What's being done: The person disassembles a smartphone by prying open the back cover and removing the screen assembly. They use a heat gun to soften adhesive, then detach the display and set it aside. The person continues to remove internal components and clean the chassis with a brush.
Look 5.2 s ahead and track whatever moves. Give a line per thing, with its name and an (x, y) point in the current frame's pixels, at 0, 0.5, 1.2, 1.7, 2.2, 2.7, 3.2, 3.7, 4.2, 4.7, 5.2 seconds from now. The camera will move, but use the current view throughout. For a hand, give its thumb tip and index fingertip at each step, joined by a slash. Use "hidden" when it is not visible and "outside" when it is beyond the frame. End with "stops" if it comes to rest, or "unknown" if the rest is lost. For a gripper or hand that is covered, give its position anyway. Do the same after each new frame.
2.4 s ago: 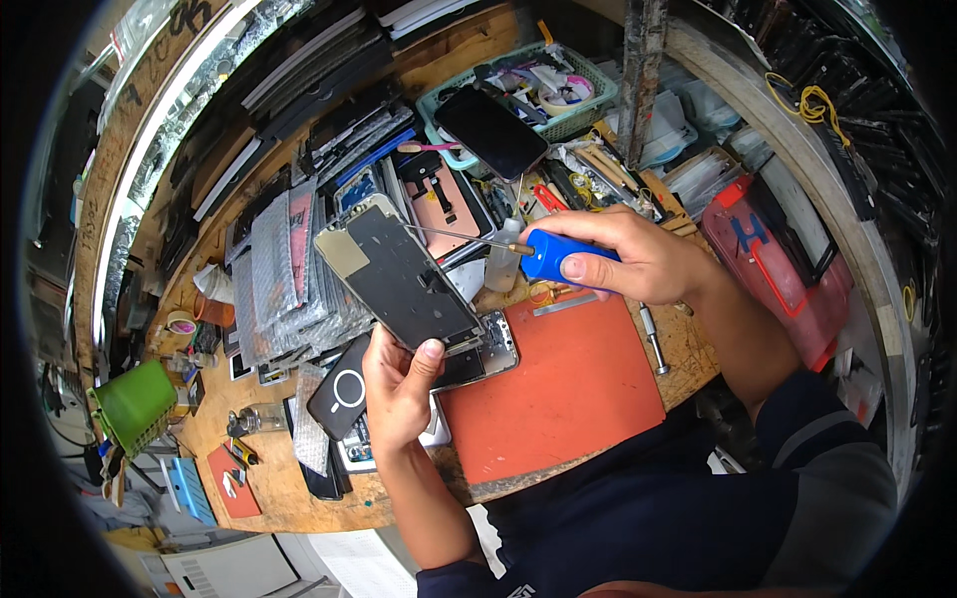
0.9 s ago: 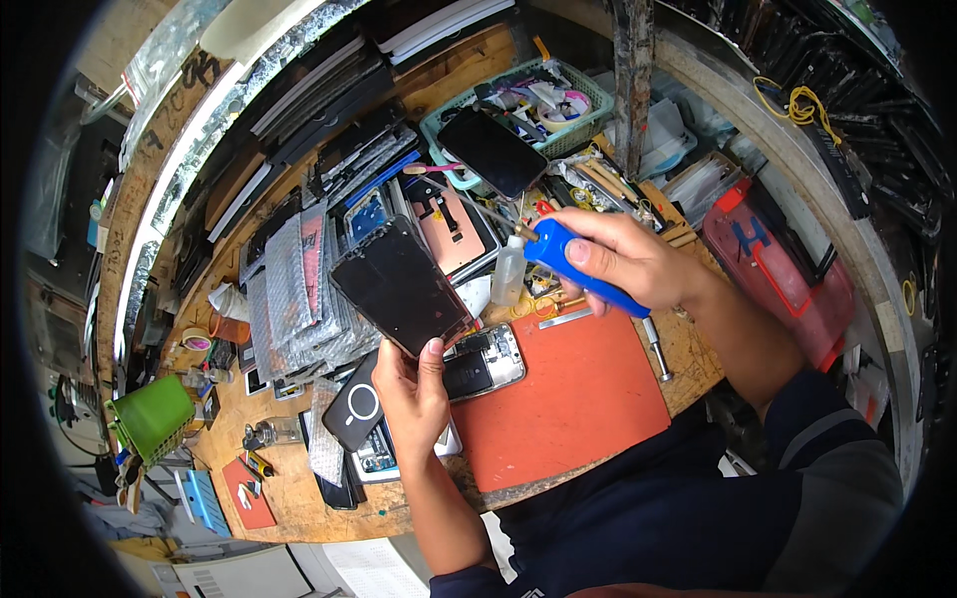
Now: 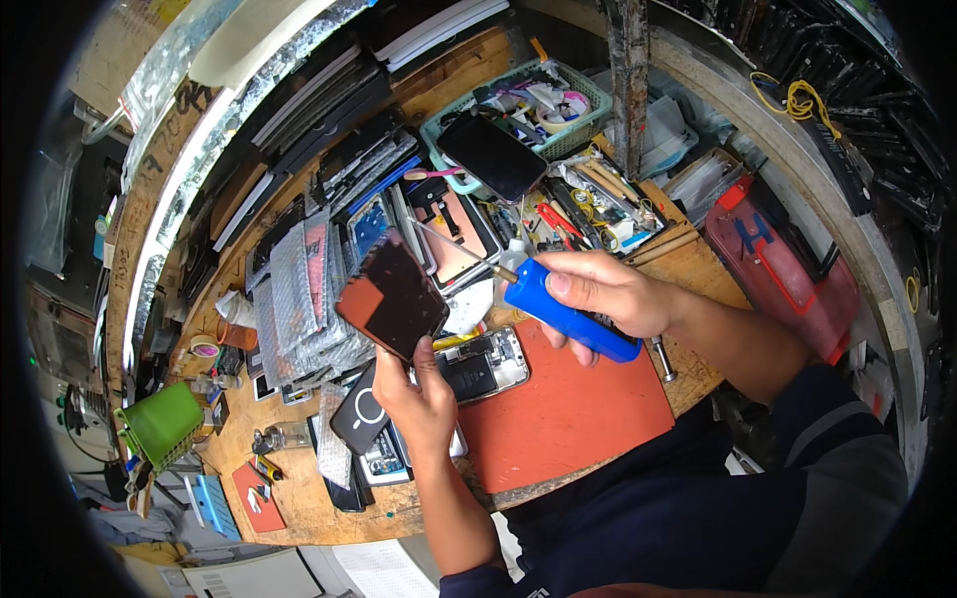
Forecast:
black phone display panel: (392, 299) (395, 291) (461, 279) (488, 370) (473, 349) (489, 388) (473, 338) (469, 256) (483, 256) (464, 281) (507, 282)
blue rotary glue remover tool: (570, 309) (613, 168) (608, 196) stops
left hand: (423, 335)/(412, 326) (437, 337)/(428, 324) (479, 340)/(489, 319) (479, 351)/(459, 322) (475, 351)/(460, 328) (478, 366)/(467, 332) (480, 352)/(462, 327) (478, 331)/(471, 321) (489, 326)/(486, 320) (482, 333)/(482, 329) (496, 338)/(490, 332)
right hand: (548, 276)/(519, 297) (597, 156)/(609, 115) (530, 304)/(520, 301) (538, 310)/(535, 301) (536, 322)/(530, 311) (538, 323)/(533, 313) (536, 320)/(532, 309) (531, 317)/(534, 311) (528, 312)/(537, 311) (529, 354)/(525, 331) (519, 338)/(525, 321)

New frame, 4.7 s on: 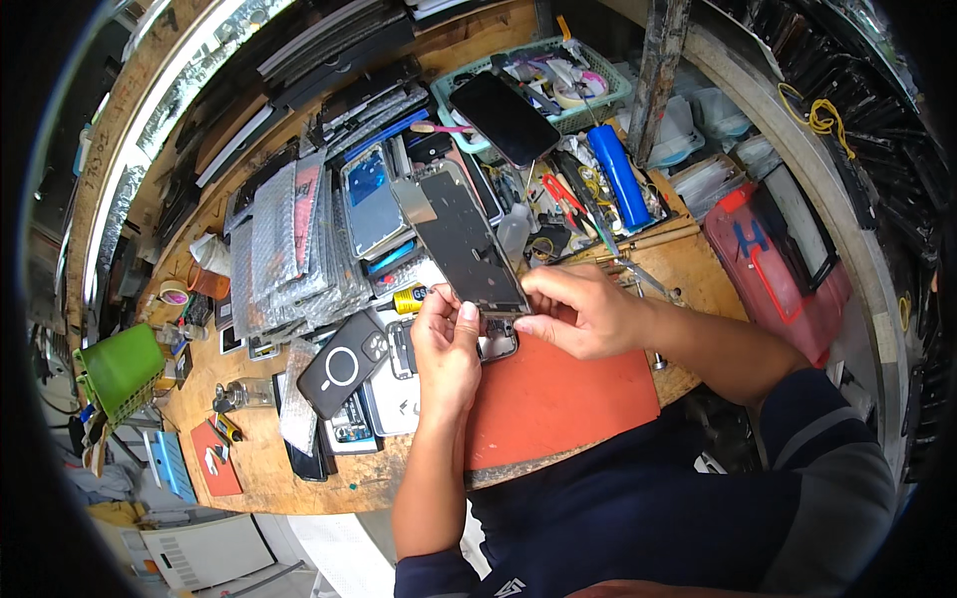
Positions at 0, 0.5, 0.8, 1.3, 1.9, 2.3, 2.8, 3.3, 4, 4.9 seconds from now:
black phone display panel: (461, 241) (507, 246) (512, 204) (477, 218) (476, 228) (462, 175) hidden hidden hidden hidden
left hand: (472, 298)/(472, 294) (487, 305)/(482, 297) (488, 303)/(486, 295) (455, 292)/(458, 291) (472, 292)/(466, 313) (417, 299)/(422, 293) (441, 286)/(431, 263) (234, 417)/(225, 401) (244, 454)/(242, 433) outside
right hand: (522, 325)/(521, 299) (514, 306)/(521, 290) (528, 260)/(551, 277) (525, 269)/(524, 258) (527, 277)/(530, 260) (533, 238)/(535, 213) (826, 25)/(839, 28) (614, 358)/(621, 308) (613, 380)/(609, 365) (651, 345)/(658, 328)

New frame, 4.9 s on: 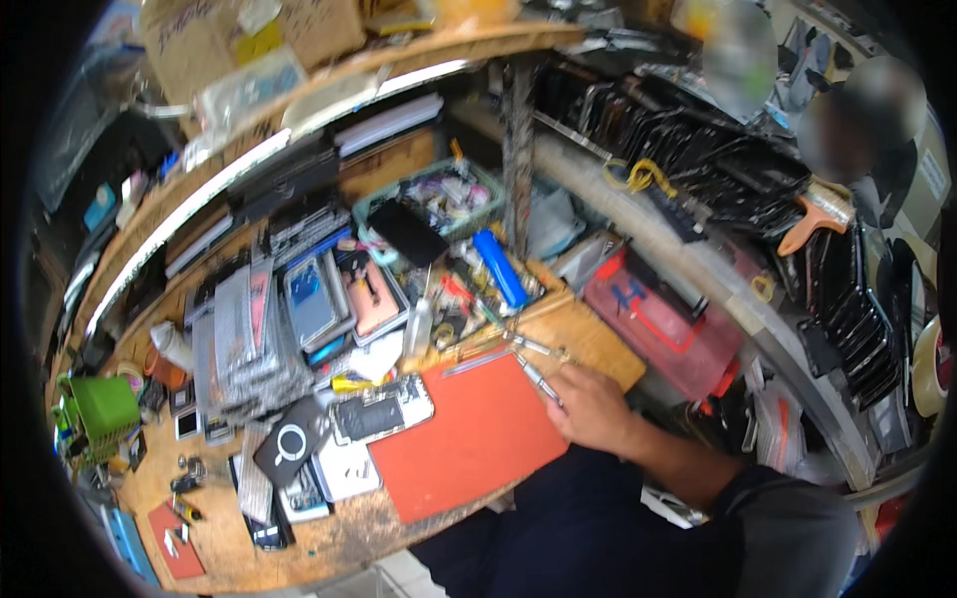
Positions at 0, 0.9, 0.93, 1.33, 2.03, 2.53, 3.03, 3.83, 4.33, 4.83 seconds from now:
open smartphone chassis: (380, 410) (380, 410) (380, 410) (380, 410) (387, 410) (442, 463) (441, 466) (445, 468) (438, 467) (437, 467)
crumpled white tissue: (374, 357) (374, 357) (374, 357) (374, 357) (370, 362) (487, 346) (509, 506) (473, 506) (450, 488) (442, 397)
left hand: (297, 542)/(299, 517) (513, 574)/(510, 572) (512, 573)/(509, 572) (473, 542)/(470, 535) (380, 447)/(358, 385) (449, 507)/(398, 464) (508, 511)/(485, 511) (460, 528)/(369, 502) (463, 524)/(375, 496) (441, 551)/(379, 523)
right hand: (551, 398)/(554, 383) (562, 520)/(552, 511) (556, 525)/(543, 514) (506, 500)/(500, 494) (407, 363)/(395, 356) (508, 333)/(502, 332) (515, 501)/(503, 494) (486, 514)/(481, 501) (467, 494)/(458, 489) (450, 400)/(445, 396)

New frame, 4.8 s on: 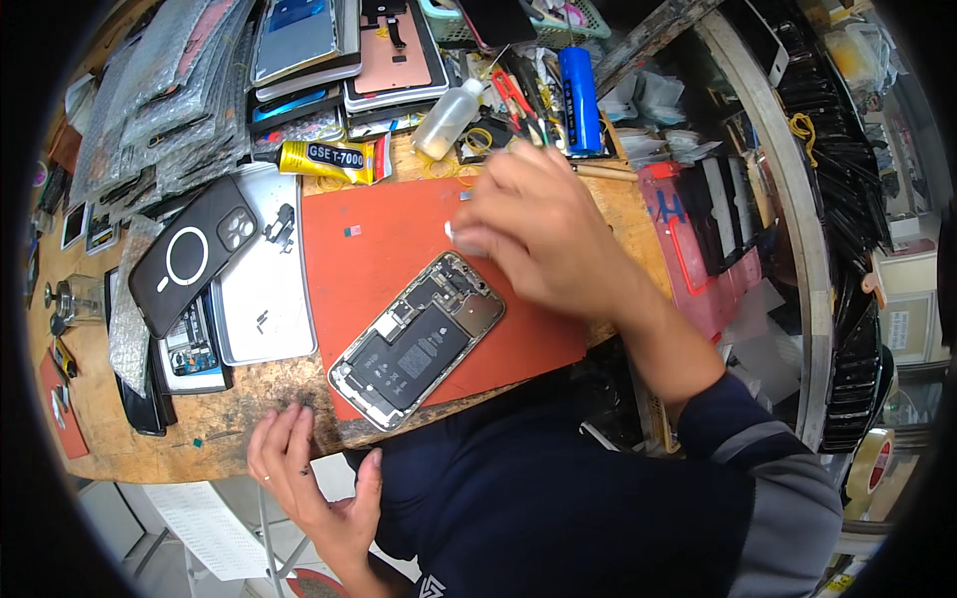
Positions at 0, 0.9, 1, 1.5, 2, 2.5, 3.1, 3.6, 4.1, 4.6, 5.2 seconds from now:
open smartphone chassis: (417, 341) (418, 342) (418, 345) (407, 336) (434, 314) (434, 314) (438, 319) (448, 321) (447, 318) (440, 320) (434, 312)
crumpled white tissue: (450, 230) (545, 58) stops
wooden-handled scraper blade: (601, 170) (601, 170) (601, 170) (593, 181) (598, 245) (576, 306) (546, 339) (535, 340) (516, 323) (494, 317) (593, 329)
left hand: (378, 457)/(300, 409) (401, 420)/(309, 366) (405, 421)/(312, 372) (401, 416)/(321, 371) (477, 315)/(470, 303) (291, 438)/(328, 455) (442, 381)/(427, 316) (453, 388)/(436, 322) (455, 388)/(431, 323) (446, 400)/(426, 323) (433, 399)/(421, 327)
right hand: (472, 241)/(468, 231) (616, 45)/(617, 40) (636, 90)/(634, 84) (620, 190)/(619, 180) (641, 254)/(634, 233) (559, 321)/(554, 290) (531, 333)/(525, 307) (518, 339)/(518, 304) (498, 321)/(499, 289) (467, 312)/(464, 278) (576, 326)/(569, 305)

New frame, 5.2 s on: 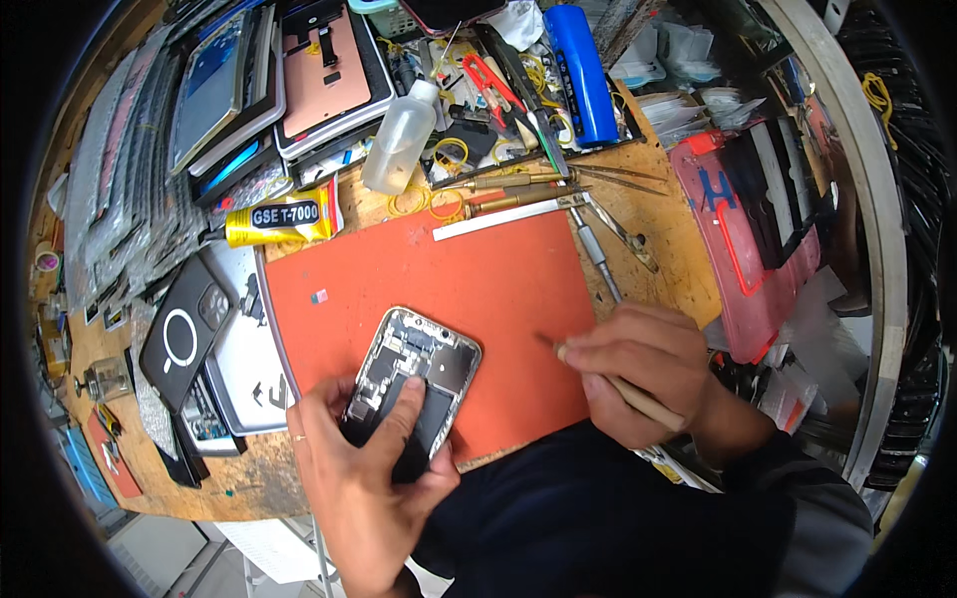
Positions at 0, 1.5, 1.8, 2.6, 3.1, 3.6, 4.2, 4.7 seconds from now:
wooden-handled scraper blade: (613, 383) (536, 402) (497, 385) (585, 383) (561, 380) (482, 379) (448, 357) (496, 363)
left hand: (437, 457)/(411, 391) (453, 449)/(435, 401) (457, 440)/(433, 398) (443, 473)/(421, 407) (448, 455)/(424, 417) (453, 445)/(427, 400) (452, 449)/(430, 395) (446, 455)/(424, 393)
right hand: (594, 374)/(582, 355) (512, 416)/(498, 365) (473, 387)/(447, 346) (568, 380)/(555, 359) (547, 384)/(531, 356) (489, 395)/(459, 349) (487, 412)/(458, 359) (481, 372)/(448, 336)

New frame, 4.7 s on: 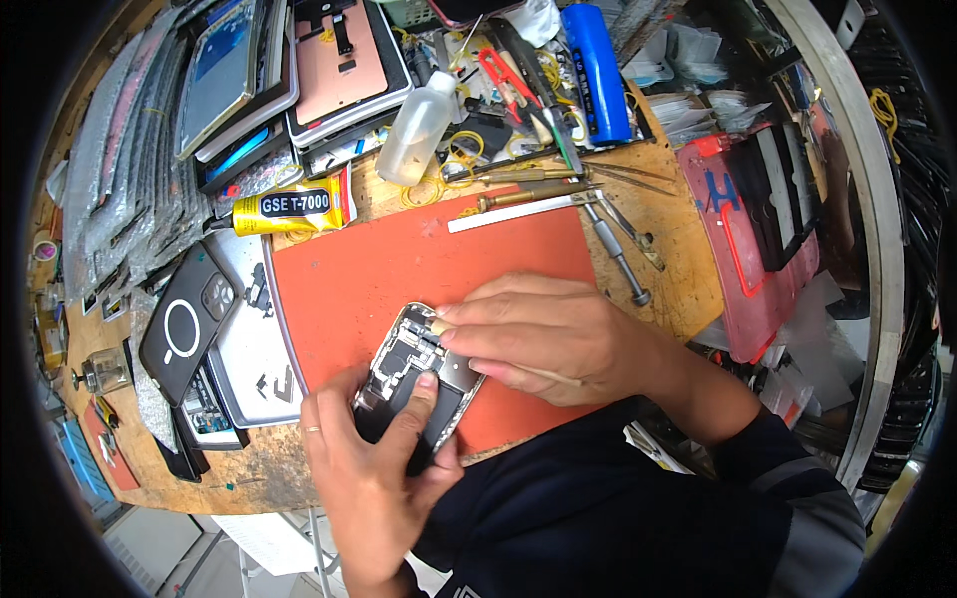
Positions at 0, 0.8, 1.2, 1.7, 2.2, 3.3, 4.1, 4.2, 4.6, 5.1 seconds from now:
open smartphone chassis: (420, 384) (444, 424) (443, 425) (456, 428) (439, 423) (427, 423) (407, 427) (399, 444) (399, 444) (425, 419)
wooden-handled scraper blade: (505, 357) (583, 419) (608, 415) (584, 412) (558, 400) (494, 413) (424, 443) (455, 462) (467, 512) (502, 498)
left hand: (452, 449)/(431, 387) (485, 376)/(500, 357) (486, 375)/(493, 372) (547, 502)/(477, 456) (513, 486)/(487, 450) (515, 481)/(496, 437) (518, 490)/(511, 450) (477, 511)/(450, 495) (327, 515)/(327, 509) (461, 453)/(336, 417)
right hand: (491, 366)/(459, 330) (568, 425)/(554, 398) (592, 418)/(582, 399) (573, 417)/(558, 397) (550, 411)/(526, 396) (489, 424)/(455, 406) (425, 449)/(379, 440) (457, 477)/(409, 468) (465, 514)/(422, 504) (498, 494)/(472, 493)

